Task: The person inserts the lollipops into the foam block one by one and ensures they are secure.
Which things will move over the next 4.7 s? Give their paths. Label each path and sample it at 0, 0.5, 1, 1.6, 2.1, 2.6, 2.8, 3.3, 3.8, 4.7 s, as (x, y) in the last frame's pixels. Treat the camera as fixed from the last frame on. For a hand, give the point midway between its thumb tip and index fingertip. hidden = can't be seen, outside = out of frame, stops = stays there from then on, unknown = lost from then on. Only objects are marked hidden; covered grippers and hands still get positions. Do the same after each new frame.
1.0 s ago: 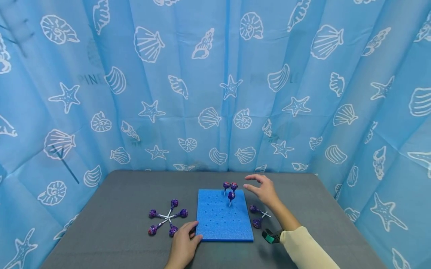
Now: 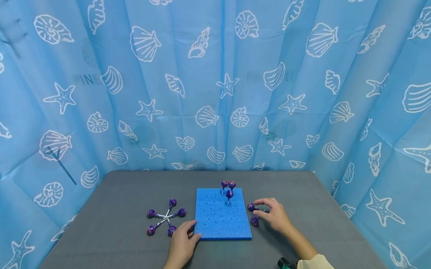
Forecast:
purple wrapped lollipop: (255, 221) (255, 221) (254, 220) (254, 221) (254, 220) (255, 212) (255, 208) (248, 200) (241, 195) (238, 194)
right hand: (258, 208) (258, 217) (257, 220) (256, 221) (256, 220) (256, 213) (255, 209) (250, 200) (244, 194) (241, 194)

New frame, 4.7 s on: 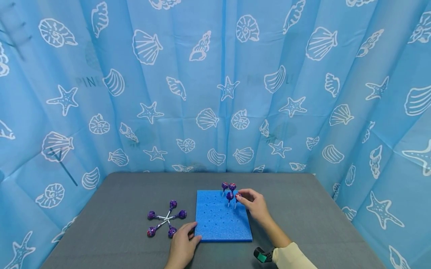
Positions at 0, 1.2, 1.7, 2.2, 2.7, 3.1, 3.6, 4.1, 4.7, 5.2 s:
purple wrapped lollipop: (251, 210) (251, 210) (251, 210) (251, 210) (251, 210) (251, 210) (251, 209) (251, 207) (252, 196) (245, 191)
right hand: (242, 195) (241, 198) (244, 196) (251, 200) (258, 203) (257, 203) (253, 207) (253, 209) (253, 196) (248, 190)

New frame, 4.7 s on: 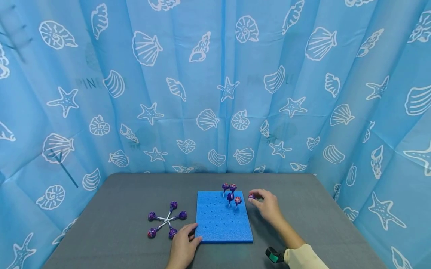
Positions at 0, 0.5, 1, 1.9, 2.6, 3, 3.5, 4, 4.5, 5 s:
purple wrapped lollipop: (252, 197) (245, 191) (237, 196) (232, 203) stops
right hand: (253, 197) (248, 190) (239, 197) (234, 204) (235, 202) (247, 197) (249, 208) (249, 213) stops

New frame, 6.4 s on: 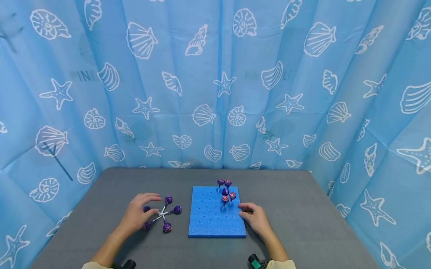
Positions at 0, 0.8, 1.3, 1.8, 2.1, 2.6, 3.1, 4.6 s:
purple wrapped lollipop: (147, 209) (147, 209) (147, 209) (148, 210) (148, 210) (146, 210) (145, 208) (162, 180)
left hand: (163, 205) (155, 207) (154, 208) (153, 208) (153, 210) (152, 210) (150, 207) (167, 180)

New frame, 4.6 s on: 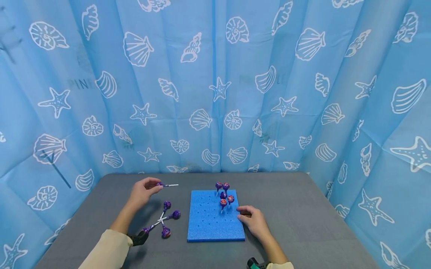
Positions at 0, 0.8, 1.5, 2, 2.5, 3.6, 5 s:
purple wrapped lollipop: (160, 185) (175, 183) (191, 187) (195, 187) (198, 186) (201, 189) (201, 190)
left hand: (165, 184) (181, 181) (196, 185) (200, 186) (202, 185) (207, 188) (177, 196)

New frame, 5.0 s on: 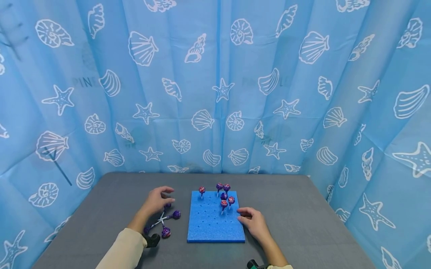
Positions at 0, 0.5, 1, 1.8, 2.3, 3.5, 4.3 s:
purple wrapped lollipop: (168, 205) (168, 205) (167, 202) (168, 201) (171, 189) (203, 177) (209, 183)
left hand: (178, 196) (176, 200) (175, 203) (174, 201) (178, 189) (208, 177) (215, 183)

